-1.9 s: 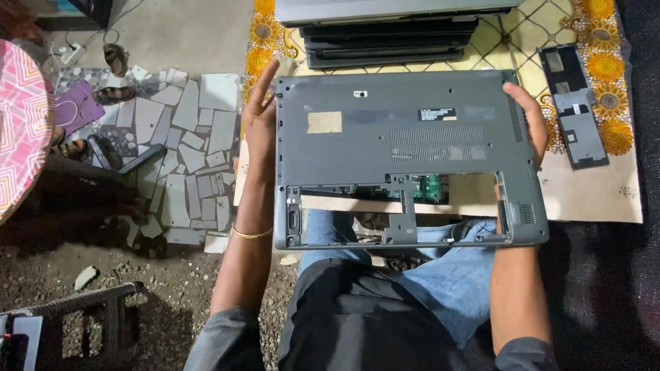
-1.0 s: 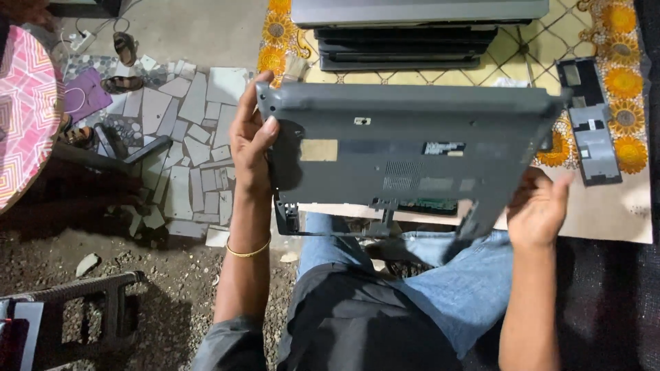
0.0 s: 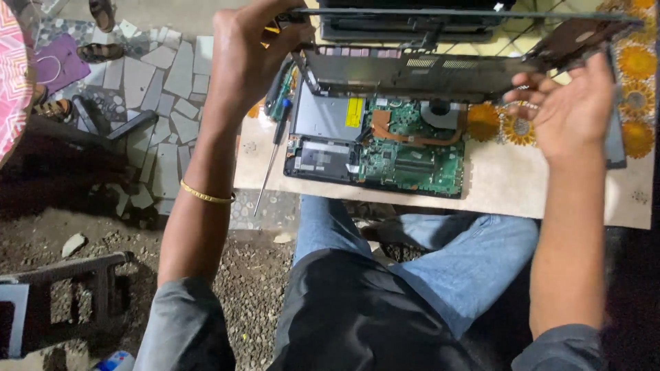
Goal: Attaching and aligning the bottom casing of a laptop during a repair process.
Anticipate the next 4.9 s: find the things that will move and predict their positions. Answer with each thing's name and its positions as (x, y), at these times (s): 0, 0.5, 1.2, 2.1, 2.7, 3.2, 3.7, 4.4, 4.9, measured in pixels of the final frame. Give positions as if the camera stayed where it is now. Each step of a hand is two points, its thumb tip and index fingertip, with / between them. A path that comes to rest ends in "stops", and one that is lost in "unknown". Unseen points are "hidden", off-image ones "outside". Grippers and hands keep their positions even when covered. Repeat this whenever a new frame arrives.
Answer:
dark gray laptop bottom casing: (443, 57) (420, 36) (408, 37) (414, 53) (400, 100) (378, 138) (374, 141) stops
left hand: (307, 30)/(304, 0) (298, 10)/outside (284, 0)/outside (295, 41)/(294, 19) (286, 105)/(288, 91) (282, 176)/(292, 167) (275, 193)/(296, 175) (318, 99)/(303, 75) (323, 98)/(299, 69)
right hand: (603, 57)/(556, 46) (600, 46)/(519, 43) (579, 35)/(509, 29) (575, 59)/(553, 35) (554, 140)/(498, 99) (483, 214)/(475, 158) (443, 192)/(464, 164) (445, 106)/(469, 79) (430, 108)/(451, 83)

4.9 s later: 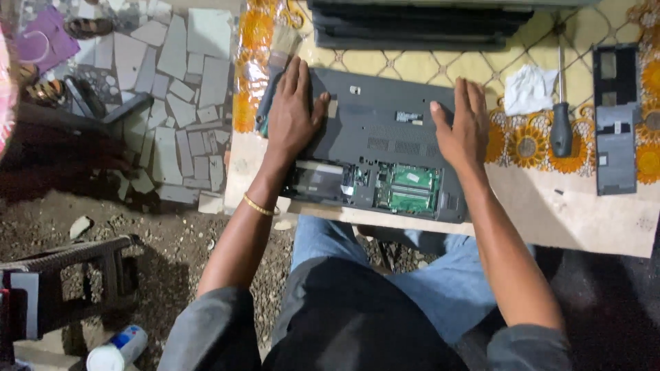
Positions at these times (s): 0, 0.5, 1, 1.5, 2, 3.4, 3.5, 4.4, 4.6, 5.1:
dark gray laptop bottom casing: (378, 141) (378, 147) (382, 145) (376, 149) (378, 150) (377, 152) (376, 150) (394, 151) (394, 151) (413, 140)
laptop body with exposed green motherboard: (388, 172) (388, 172) (388, 172) (388, 172) (388, 172) (388, 172) (388, 183) (409, 187) (411, 186) (416, 179)
left hand: (325, 93)/(300, 61) (325, 89)/(306, 79) (325, 88)/(308, 89) (328, 90)/(309, 74) (327, 86)/(308, 71) (306, 185)/(287, 146) (299, 192)/(279, 170) (322, 214)/(302, 177) (318, 209)/(300, 173) (343, 187)/(315, 148)
right hand: (437, 105)/(461, 79) (468, 109)/(478, 106) (472, 100)/(476, 101) (465, 109)/(476, 105) (468, 113)/(475, 106) (450, 192)/(479, 180) (439, 207)/(465, 197) (497, 189)/(500, 162) (499, 192)/(509, 158) (561, 174)/(540, 135)

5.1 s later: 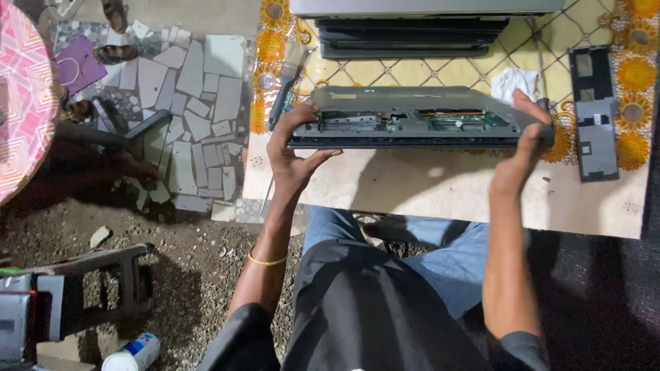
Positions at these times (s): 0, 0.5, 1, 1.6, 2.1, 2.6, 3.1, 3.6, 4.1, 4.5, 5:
dark gray laptop bottom casing: (404, 109) (398, 118) (389, 121) (385, 134) (384, 135) (380, 134) (381, 134) (383, 130) stops
laptop body with exposed green motherboard: (407, 136) (410, 141) (404, 145) (398, 160) (395, 164) (390, 163) (404, 163) (409, 161) (404, 160) (418, 165) (408, 159)
left hand: (343, 155)/(316, 119) (296, 138)/(303, 145) (278, 145)/(289, 151) (302, 169)/(290, 147) (304, 180)/(291, 146) (305, 177)/(293, 148) (404, 189)/(404, 190) (406, 172)/(402, 169) (393, 184)/(395, 179) (405, 187)/(407, 186) (404, 189)/(402, 180)
right hand: (534, 130)/(517, 102) (517, 130)/(496, 118) (486, 147)/(493, 123) (475, 176)/(489, 145) (492, 172)/(485, 153) (464, 174)/(477, 149) (466, 178)/(479, 152) (464, 176)/(479, 150) (464, 177)/(481, 152) (464, 173)/(482, 149) (463, 170)/(478, 148)

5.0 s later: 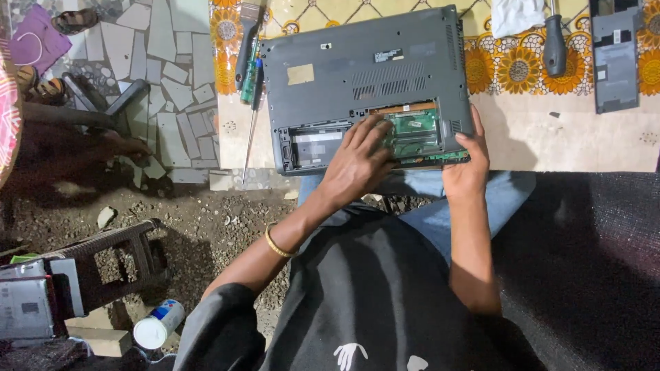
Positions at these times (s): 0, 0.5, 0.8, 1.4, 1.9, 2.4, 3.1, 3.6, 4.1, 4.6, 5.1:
laptop body with exposed green motherboard: (400, 124) (379, 126) (378, 126) (379, 126) (377, 125) (384, 125) stops
left hand: (393, 161)/(390, 151) (294, 154)/(264, 137) (291, 153)/(264, 133) (295, 160)/(271, 138) (277, 155)/(265, 146) (284, 165)/(288, 154) (274, 86)/(287, 98) (271, 91)/(283, 97) (280, 133)/(280, 122) (361, 184)/(347, 150) (363, 188)/(354, 147)
right hand: (459, 131)/(476, 104) (457, 137)/(478, 112) (448, 147)/(465, 112) (455, 134)/(465, 108) (460, 133)/(464, 112) (473, 120)/(464, 117) (475, 117)/(464, 110) (468, 100)/(460, 94) stops

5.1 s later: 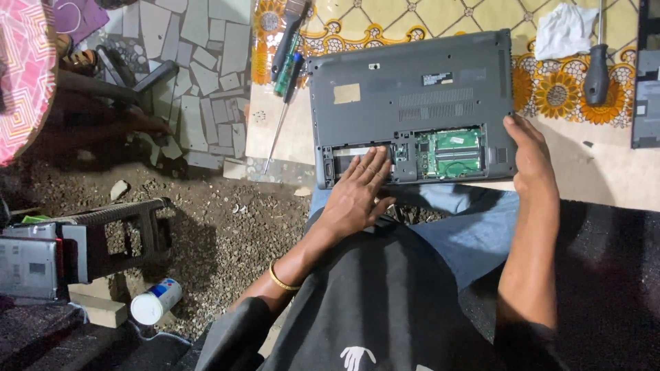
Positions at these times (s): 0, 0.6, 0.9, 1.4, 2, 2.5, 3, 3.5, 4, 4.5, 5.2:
dark gray laptop bottom casing: (412, 109) (411, 109) (408, 114) (408, 127) (417, 168) (407, 174) (406, 173) (408, 176) (406, 172) (409, 175) (409, 168)
laptop body with exposed green motherboard: (425, 140) (425, 140) (422, 143) (416, 168) (422, 204) (416, 208) (415, 209) (418, 210) (421, 205) (416, 208) (418, 202)
left hand: (391, 200)/(388, 158) (309, 106)/(301, 104) (317, 66)/(317, 97) (299, 89)/(303, 108) (310, 144)/(306, 164) (315, 138)/(316, 135) (324, 151)/(311, 139) (300, 141)/(311, 158) (306, 127)/(311, 129) (324, 136)/(313, 130) (306, 108)/(316, 119)
right hand: (511, 123)/(502, 114) (506, 127)/(502, 115) (508, 132)/(504, 124) (500, 157)/(508, 133) (541, 126)/(521, 146) (519, 108)/(515, 124) (498, 116)/(509, 108) (487, 110)/(497, 126) (502, 111)/(502, 124) (503, 123)/(509, 133) (502, 120)/(507, 120)

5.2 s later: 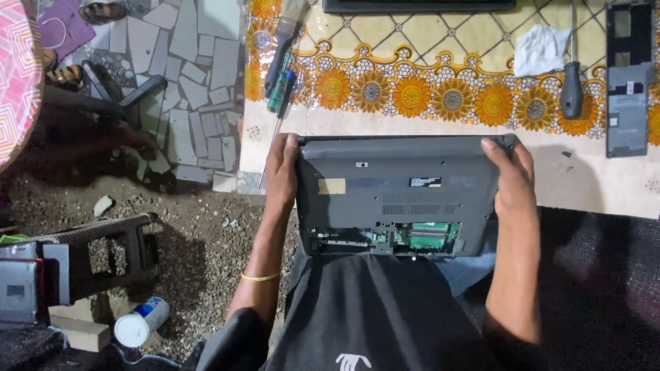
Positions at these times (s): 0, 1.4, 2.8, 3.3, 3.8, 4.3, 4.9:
dark gray laptop bottom casing: (397, 197) (394, 171) (405, 139) (399, 130) (396, 126) (394, 117) (402, 110)
laptop body with exposed green motherboard: (406, 231) (405, 202) (417, 166) (411, 159) (406, 157) (403, 156) (398, 153)
left hand: (291, 139)/(302, 148) (307, 92)/(309, 101) (277, 161)/(283, 126) (288, 175)/(282, 129) (310, 184)/(279, 125) (312, 181)/(289, 132) (318, 184)/(292, 139)
right hand: (490, 147)/(495, 147) (480, 152)/(476, 147) (558, 202)/(539, 158) (521, 207)/(524, 158) (496, 184)/(514, 158) (473, 187)/(509, 146) (480, 175)/(494, 156)

